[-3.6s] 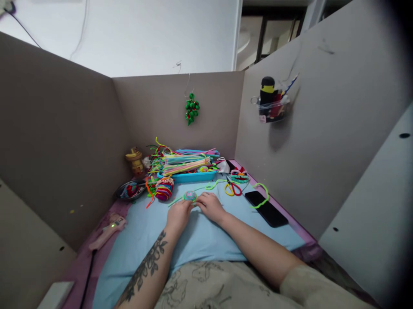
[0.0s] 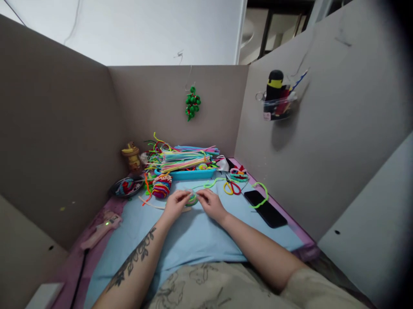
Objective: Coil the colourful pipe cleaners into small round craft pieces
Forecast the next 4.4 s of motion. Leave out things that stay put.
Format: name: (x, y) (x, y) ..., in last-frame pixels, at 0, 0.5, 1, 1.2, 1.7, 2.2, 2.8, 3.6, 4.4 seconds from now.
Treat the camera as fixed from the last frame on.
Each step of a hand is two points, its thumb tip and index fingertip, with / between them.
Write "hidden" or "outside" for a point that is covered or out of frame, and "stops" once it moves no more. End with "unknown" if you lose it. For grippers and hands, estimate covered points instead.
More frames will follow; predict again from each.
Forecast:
long peach pipe cleaner: (173, 200) (177, 199) (179, 199) (179, 199) (180, 197) (179, 197) (188, 199) (184, 196) (188, 197)

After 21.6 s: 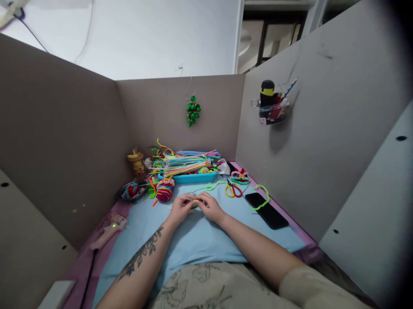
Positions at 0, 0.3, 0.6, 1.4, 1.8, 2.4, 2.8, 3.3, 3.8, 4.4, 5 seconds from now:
right hand: (197, 202)/(194, 201) (200, 198)/(197, 201) (201, 196)/(200, 198) (201, 199)/(202, 201) (201, 200)/(203, 201) (199, 198)/(198, 202) (202, 196)/(201, 198) (202, 198)/(203, 200) (199, 201)/(200, 201) (198, 199)/(196, 202) (199, 198)/(200, 201)

